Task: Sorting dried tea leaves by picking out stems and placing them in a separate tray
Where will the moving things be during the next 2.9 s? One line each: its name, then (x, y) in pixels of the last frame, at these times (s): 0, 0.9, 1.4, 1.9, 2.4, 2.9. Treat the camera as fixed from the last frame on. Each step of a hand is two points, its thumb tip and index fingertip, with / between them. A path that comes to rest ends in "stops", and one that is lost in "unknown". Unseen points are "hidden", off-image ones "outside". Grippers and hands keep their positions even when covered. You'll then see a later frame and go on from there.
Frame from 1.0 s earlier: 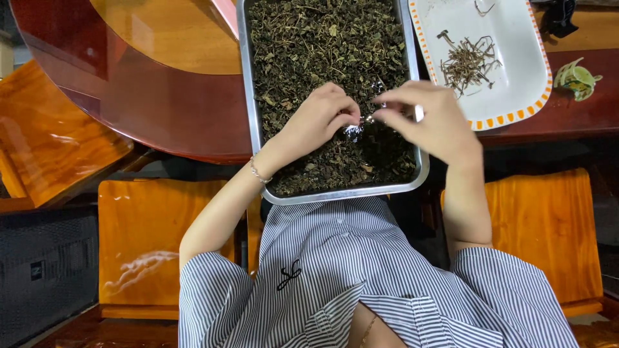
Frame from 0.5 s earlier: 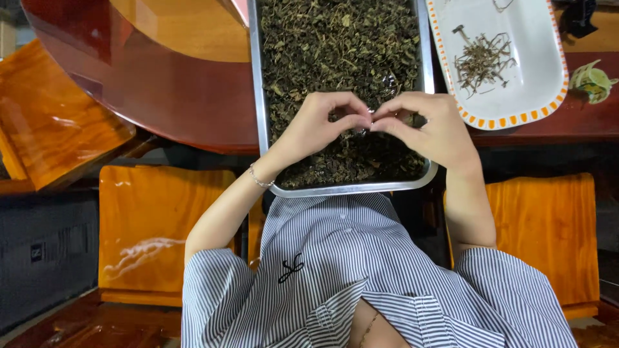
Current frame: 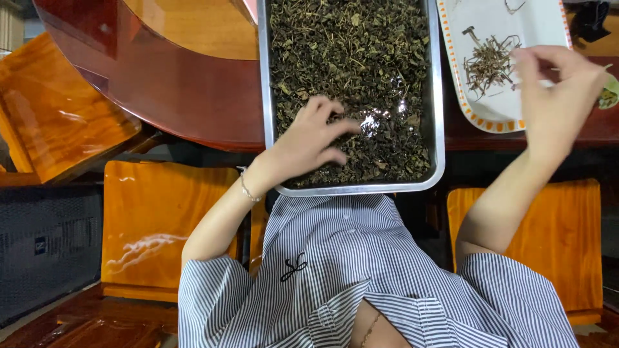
left hand: (349, 159)/(358, 127) (364, 122)/(364, 106) (368, 114)/(367, 99) (394, 103)/(395, 101) (387, 99)/(389, 95) (380, 101)/(382, 100)
right hand: (515, 54)/(514, 53) (396, 102)/(398, 96) (396, 107)/(400, 104) (399, 100)/(401, 99) (391, 103)/(390, 98) (384, 107)/(389, 103)

